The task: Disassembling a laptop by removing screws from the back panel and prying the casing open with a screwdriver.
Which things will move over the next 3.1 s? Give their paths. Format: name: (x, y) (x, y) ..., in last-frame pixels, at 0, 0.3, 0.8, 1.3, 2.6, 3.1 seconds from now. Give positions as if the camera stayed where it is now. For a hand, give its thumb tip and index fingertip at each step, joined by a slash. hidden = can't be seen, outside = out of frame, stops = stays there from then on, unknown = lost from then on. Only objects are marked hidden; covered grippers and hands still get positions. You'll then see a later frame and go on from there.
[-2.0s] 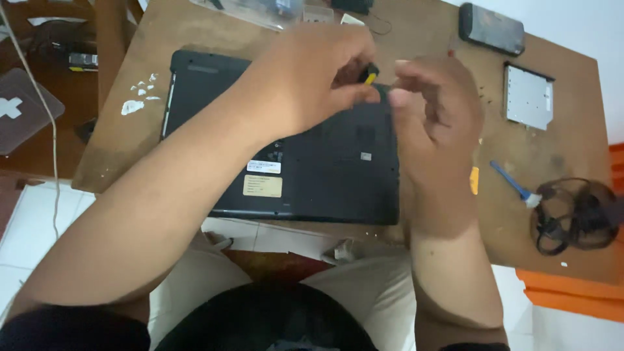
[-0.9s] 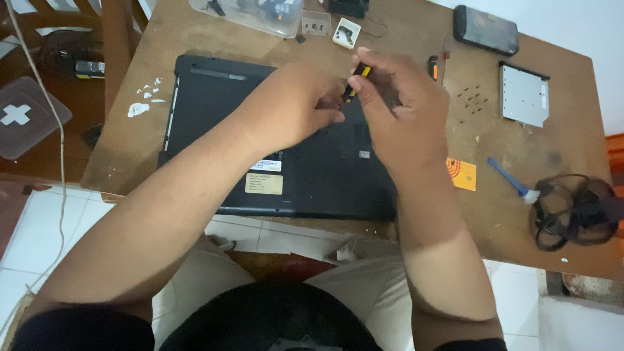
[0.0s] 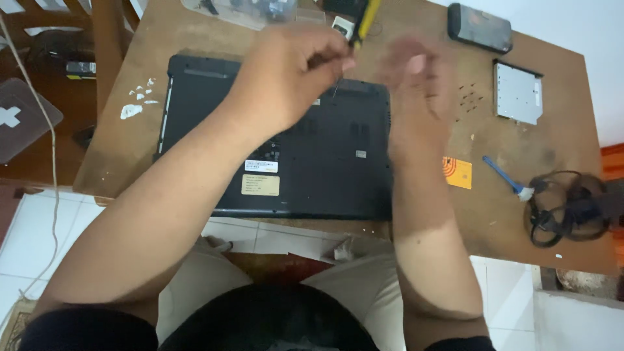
yellow and black screwdriver: (357, 41) (332, 9) (317, 25) (319, 39) (447, 137) (428, 137)
left hand: (351, 60)/(343, 73) (335, 26)/(335, 25) (330, 45)/(332, 46) (328, 57)/(332, 62) (216, 130)/(193, 63) (187, 117)/(193, 95)
right hand: (417, 57)/(410, 44) (360, 90)/(338, 86) (393, 89)/(398, 94) (479, 119)/(476, 120) (406, 166)/(420, 184) (390, 175)/(410, 177)

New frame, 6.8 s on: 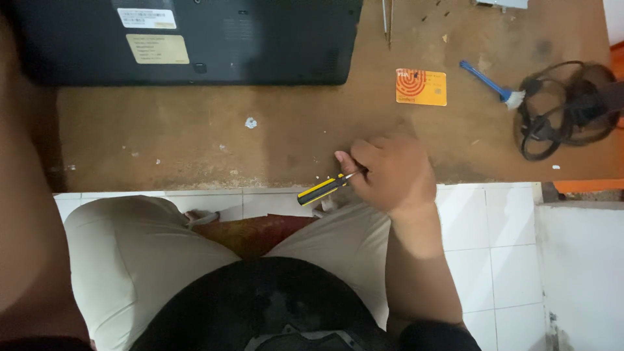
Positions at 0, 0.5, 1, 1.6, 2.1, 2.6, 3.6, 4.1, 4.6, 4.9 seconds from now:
yellow and black screwdriver: (337, 182) (337, 184) (336, 185) (341, 182) (433, 175) (402, 153) (337, 152) (324, 141) (393, 152) (415, 79)
right hand: (339, 153)/(361, 166) (343, 156)/(366, 170) (342, 156)/(364, 169) (349, 155)/(368, 167) (427, 134)/(406, 131) (385, 107)/(354, 101) (293, 122)/(289, 124) (274, 117)/(270, 124) (353, 140)/(340, 89) (393, 48)/(385, 50)

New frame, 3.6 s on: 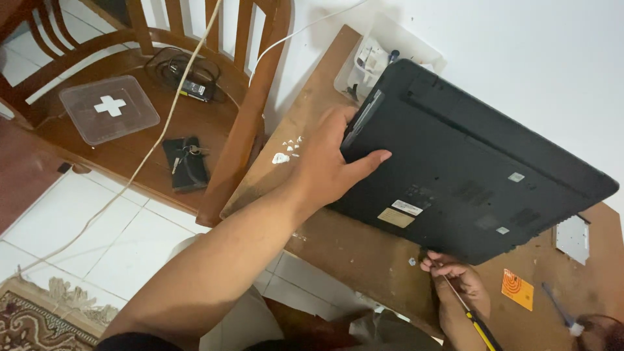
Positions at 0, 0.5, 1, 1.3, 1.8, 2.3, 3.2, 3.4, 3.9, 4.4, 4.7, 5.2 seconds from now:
black laptop: (449, 168) (457, 178) (452, 181) (435, 177) (410, 198) (407, 215) (403, 218) (399, 214) (400, 222) stops
yellow and black screwdriver: (471, 316) (478, 309) (517, 338) (509, 278) (484, 259) (496, 267) (481, 257) (473, 249) (454, 188) (408, 109) (398, 108) (385, 113)
left hand: (384, 150)/(367, 124) (386, 161)/(367, 136) (381, 165)/(366, 138) (390, 167)/(375, 141) (383, 184)/(348, 176) (388, 199)/(341, 188) (380, 176)/(328, 164) (376, 178)/(331, 163) (345, 146)/(355, 136) (349, 144)/(353, 130) (345, 148)/(350, 136) (342, 147)/(346, 143)
right hand: (433, 272)/(434, 275) (436, 269)/(431, 272) (486, 313)/(477, 268) (499, 250)/(490, 246) (493, 249)/(486, 258) (508, 264)/(492, 270) (514, 268)/(499, 280) (499, 259)/(490, 272) (404, 164)/(397, 163) (368, 126)/(366, 126) (363, 129)/(361, 131) (359, 134)/(356, 142)

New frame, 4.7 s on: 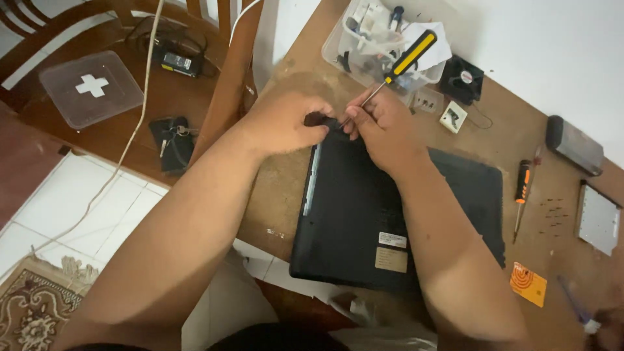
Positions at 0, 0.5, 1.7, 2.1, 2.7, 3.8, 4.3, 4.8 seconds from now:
yellow and black screwdriver: (391, 78) (374, 86) (383, 93) (375, 87) (365, 86) (369, 87) (369, 86) (370, 92)
left hand: (328, 128)/(335, 114) (324, 128)/(331, 123) (326, 128)/(325, 121) (323, 125)/(324, 121) (369, 99)/(367, 103) (356, 112)/(327, 117) (356, 117)/(337, 123) (363, 122)/(337, 127)
right hand: (348, 105)/(348, 108) (342, 112)/(340, 121) (343, 118)/(346, 126) (340, 113)/(344, 128) (343, 120)/(347, 122) (378, 58)/(396, 49) (389, 61)/(403, 50) (393, 70)/(387, 48)

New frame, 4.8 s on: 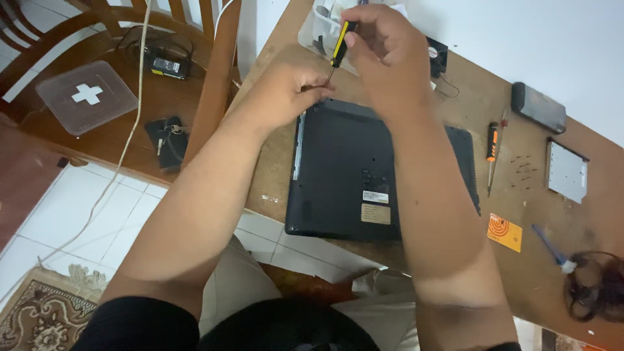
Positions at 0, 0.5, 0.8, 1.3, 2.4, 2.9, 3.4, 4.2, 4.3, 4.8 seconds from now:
left hand: (337, 89)/(315, 96) (335, 91)/(307, 91) (336, 94)/(310, 95) (330, 94)/(311, 98) (332, 90)/(318, 96) (330, 93)/(304, 99) (329, 94)/(320, 101) (328, 89)/(317, 99) (326, 88)/(313, 98) (324, 98)/(332, 91)
right hand: (352, 34)/(344, 17) (339, 37)/(348, 21) (354, 46)/(337, 25) (340, 46)/(356, 13) (351, 36)/(361, 14) (345, 46)/(348, 25) (344, 46)/(343, 26) (343, 46)/(350, 15) (336, 53)/(354, 29) (335, 77)/(328, 69)

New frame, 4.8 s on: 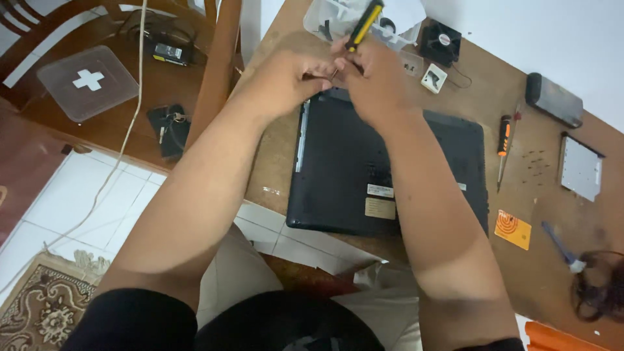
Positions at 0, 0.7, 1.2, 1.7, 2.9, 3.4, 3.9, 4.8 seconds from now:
yellow and black screwdriver: (352, 45) (350, 47) (355, 48) (364, 44) (360, 43) (353, 44) (364, 42) (351, 48)
left hand: (330, 85)/(338, 77) (327, 85)/(331, 86) (319, 81)/(328, 77) (305, 75)/(328, 71) (306, 78)/(326, 79) (307, 78)/(323, 82) (305, 78)/(328, 78) (306, 81)/(324, 83)
right hand: (341, 62)/(334, 53) (337, 67)/(328, 75) (335, 71)/(335, 78) (344, 68)/(336, 74) (342, 67)/(333, 74) (338, 71)/(330, 79) (342, 69)/(335, 72) (335, 78)/(328, 79)

